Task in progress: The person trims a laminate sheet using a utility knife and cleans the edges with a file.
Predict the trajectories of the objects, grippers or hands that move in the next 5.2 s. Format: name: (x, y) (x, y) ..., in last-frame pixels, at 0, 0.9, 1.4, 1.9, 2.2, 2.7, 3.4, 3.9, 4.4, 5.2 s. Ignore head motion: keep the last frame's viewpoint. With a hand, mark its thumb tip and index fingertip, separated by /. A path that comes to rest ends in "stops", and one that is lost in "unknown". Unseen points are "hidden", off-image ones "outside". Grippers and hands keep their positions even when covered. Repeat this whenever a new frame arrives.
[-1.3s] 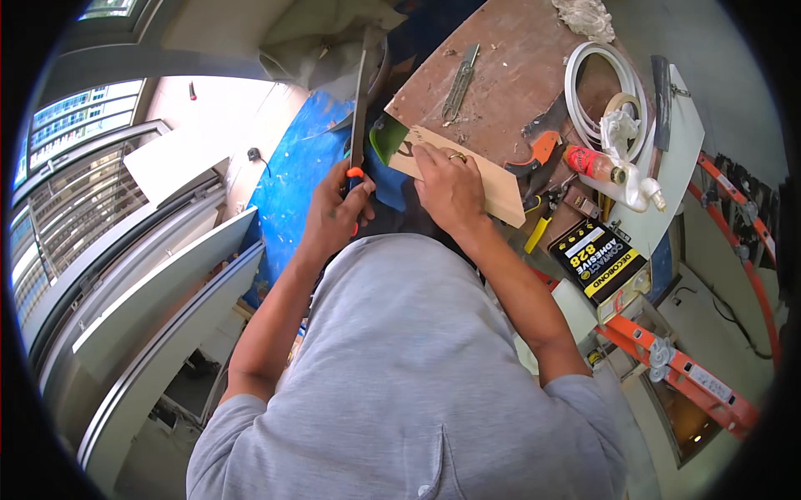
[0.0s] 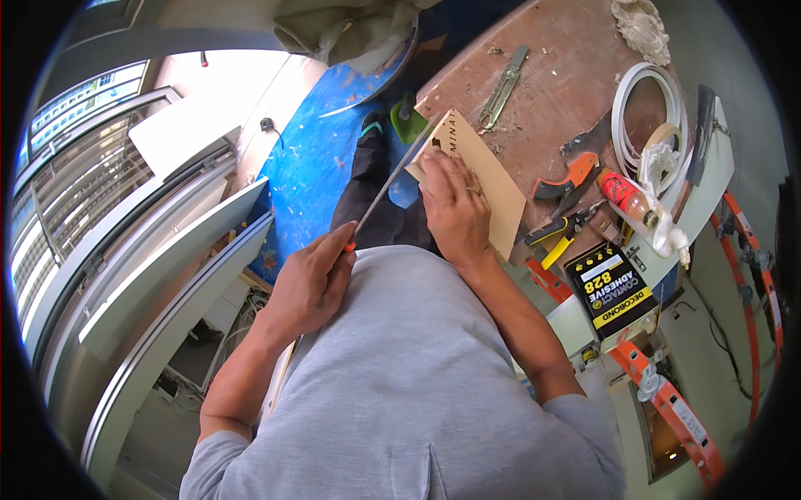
metal file with orange handle: (386, 185) (398, 188) (390, 154) (406, 183) (406, 181) (410, 182) (433, 158) (429, 146) (441, 150) (406, 128)
laminated wooden board: (479, 181) (494, 178) (499, 171) (494, 162) (494, 160) (495, 161) (484, 154) (489, 149) (484, 145) (490, 137)
left hand: (349, 257)/(352, 225) (359, 259)/(362, 221) (362, 219)/(364, 197) (370, 241)/(380, 207) (368, 242)/(379, 207) (375, 243)/(385, 209) (393, 220)/(400, 188) (391, 203)/(400, 172) (398, 219)/(403, 182) (389, 177)/(395, 142)
right hand: (428, 187)/(427, 154) (442, 179)/(435, 152) (454, 162)/(449, 135) (459, 164)/(455, 136) (460, 164)/(457, 137) (459, 163)/(455, 136) (471, 149)/(471, 124) (477, 146)/(479, 120) (480, 144)/(478, 121) (486, 141)/(486, 110)

